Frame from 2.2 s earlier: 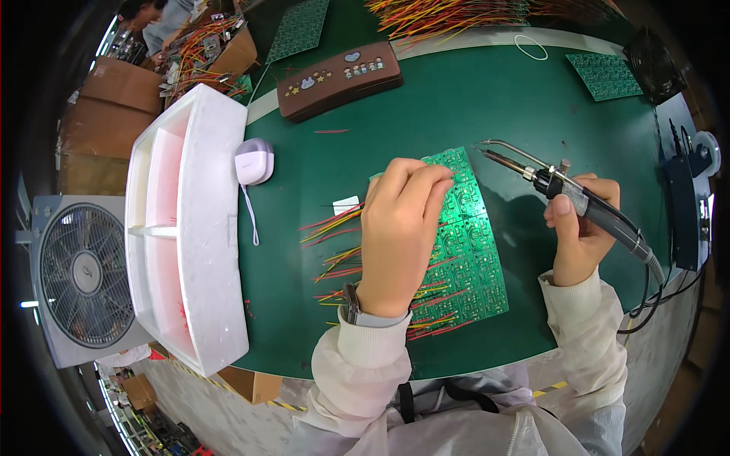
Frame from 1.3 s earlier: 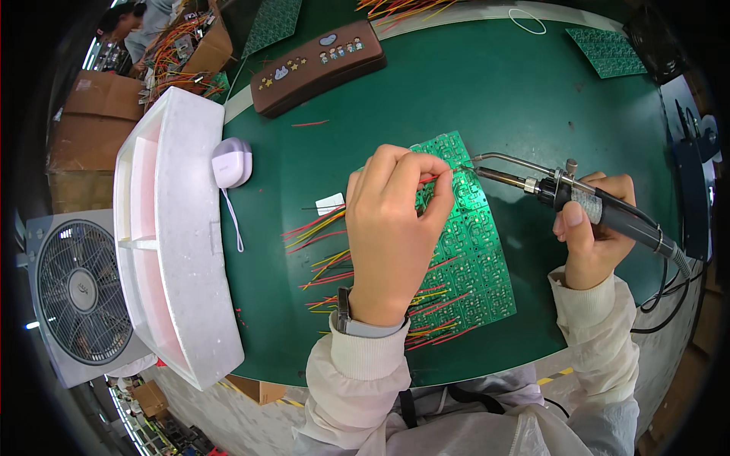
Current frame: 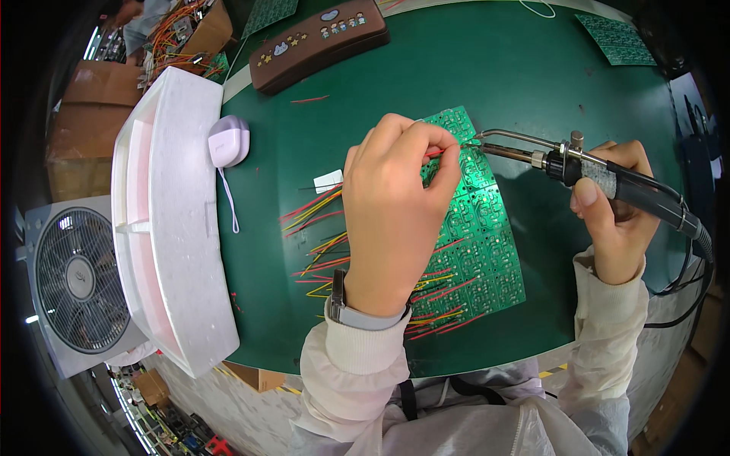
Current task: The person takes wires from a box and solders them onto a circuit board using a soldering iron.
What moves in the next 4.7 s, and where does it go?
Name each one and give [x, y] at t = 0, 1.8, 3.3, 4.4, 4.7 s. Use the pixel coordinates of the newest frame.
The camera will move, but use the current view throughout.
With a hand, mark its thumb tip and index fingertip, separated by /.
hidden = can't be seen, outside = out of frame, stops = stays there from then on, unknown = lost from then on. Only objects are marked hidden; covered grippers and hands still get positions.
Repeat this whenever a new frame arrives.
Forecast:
soldering iron with solder feed tube: [584, 173] [576, 183] [596, 144] [597, 151] [598, 151]
red wire: [437, 153] hidden hidden [433, 175] [433, 175]
right hand: [578, 186]/[588, 164] [571, 199]/[587, 173] [583, 141]/[586, 117] [576, 147]/[579, 119] [574, 144]/[575, 118]

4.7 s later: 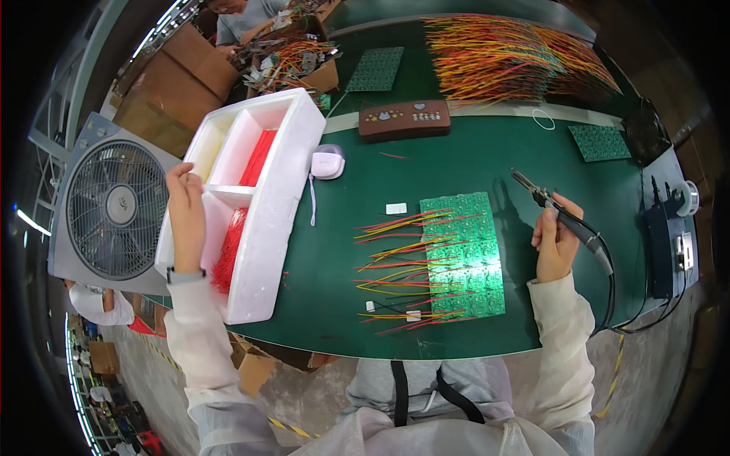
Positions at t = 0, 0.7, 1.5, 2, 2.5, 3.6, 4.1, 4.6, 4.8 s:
soldering iron with solder feed tube: [563, 215] [557, 197] [549, 216] [545, 211] [548, 208] [538, 218] stops
left hand: [189, 178]/[188, 168] [458, 214]/[461, 208] [455, 218]/[456, 213] [456, 215]/[455, 209] [454, 220]/[454, 214] stops
right hand: [547, 211]/[551, 196] [547, 197]/[555, 188] [556, 217]/[559, 205] [551, 213]/[552, 202] [556, 210]/[557, 199] [545, 222]/[547, 209] [545, 223]/[548, 209] [542, 219]/[546, 207] [539, 226]/[546, 212]

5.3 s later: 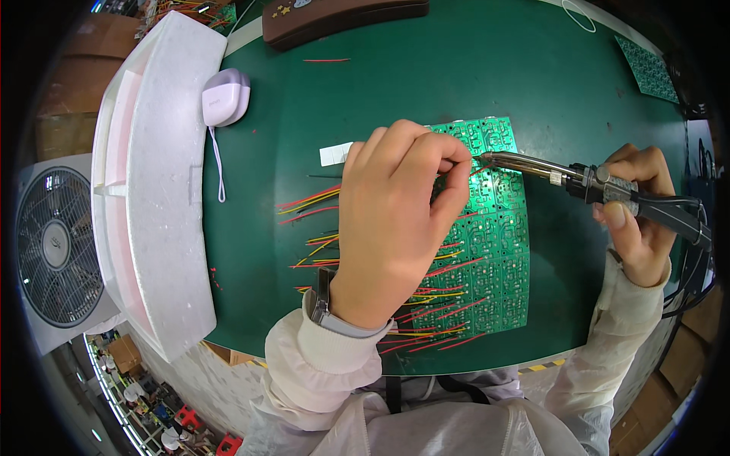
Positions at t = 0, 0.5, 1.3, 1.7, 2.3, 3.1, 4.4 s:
soldering iron with solder feed tube: [598, 186] [596, 193] [596, 197] [623, 189] [631, 127] [641, 149] [643, 183]
right hand: [605, 209]/[610, 174] [602, 218]/[610, 180] [604, 224]/[609, 184] [640, 221]/[636, 174] [654, 148]/[637, 125] [641, 146]/[629, 121] [671, 206]/[644, 158]

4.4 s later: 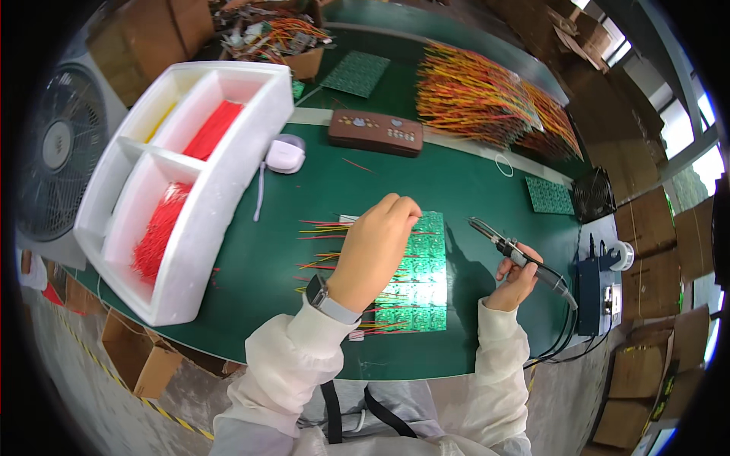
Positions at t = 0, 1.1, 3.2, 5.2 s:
soldering iron with solder feed tube: [519, 256] [500, 279] stops
black wire: [420, 217] [427, 256] stops
left hand: [413, 220]/[411, 216] [407, 260]/[411, 256] stops
right hand: [537, 263]/[522, 245] [512, 281]/[510, 273] [500, 287]/[506, 273] [504, 282]/[507, 271]

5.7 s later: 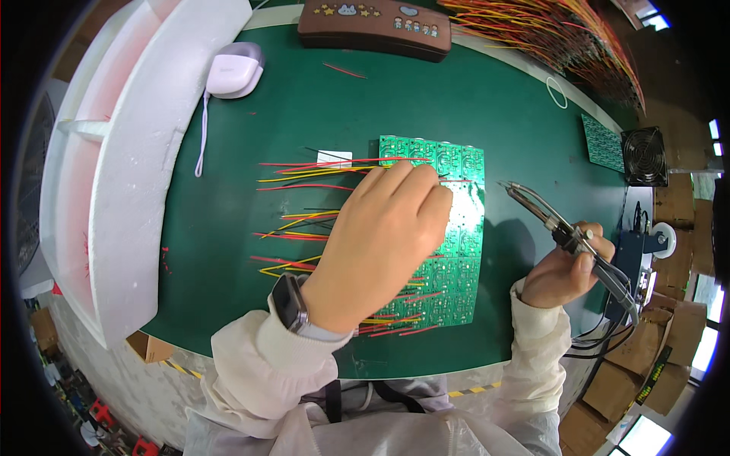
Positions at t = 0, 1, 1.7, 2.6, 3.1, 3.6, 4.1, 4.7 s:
soldering iron with solder feed tube: [573, 238] [558, 227] [534, 247] [565, 264] [551, 277] [545, 274] [549, 275] [553, 275]
black wire: [447, 205] [432, 193] stops
left hand: [421, 212]/[429, 209] [47, 148]/[47, 142] [53, 165]/[54, 162] [430, 234]/[430, 225] [425, 235]/[436, 228] [420, 235]/[433, 230] [421, 238]/[430, 231] [421, 231]/[427, 223]
right hand: [588, 257]/[588, 235] [560, 232]/[556, 212] [540, 254]/[537, 225] [576, 279]/[575, 254] [567, 294]/[563, 261] [556, 293]/[558, 262] [562, 295]/[561, 262] [566, 295]/[565, 262]

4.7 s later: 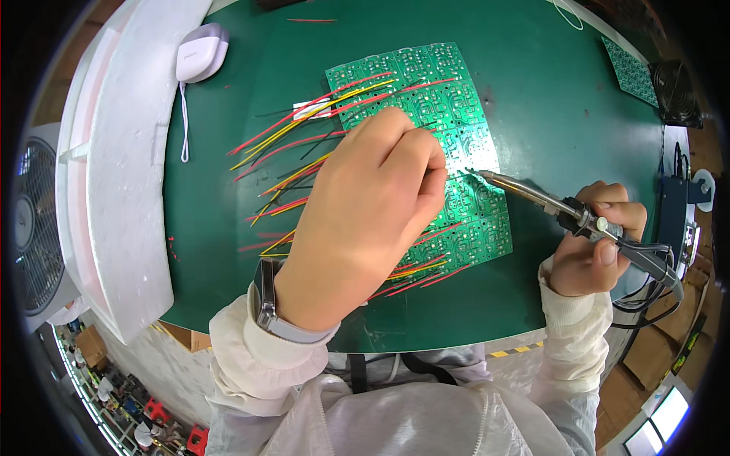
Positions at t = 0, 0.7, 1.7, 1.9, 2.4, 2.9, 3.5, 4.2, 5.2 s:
soldering iron with solder feed tube: [587, 222] [590, 239] [593, 235] [590, 241] [583, 239] [577, 237] [575, 240] [567, 258] [572, 237]
black wire: [453, 173] [473, 190] [437, 237] [469, 186] [437, 182] [437, 183] [437, 182] [459, 185] [463, 183]
left hand: [422, 174]/[425, 163] [435, 185]/[445, 172] [406, 230]/[422, 224] [428, 185]/[443, 179] [424, 184]/[433, 176] [423, 183]/[434, 178] [424, 185]/[435, 180] [428, 186]/[440, 181] [425, 182]/[442, 177]
right hand: [604, 248]/[602, 206] [611, 265]/[609, 222] [611, 261]/[609, 223] [607, 265]/[605, 227] [596, 263]/[594, 221] [584, 264]/[588, 221] [582, 264]/[587, 224] [557, 294]/[583, 250] [586, 259]/[593, 228]

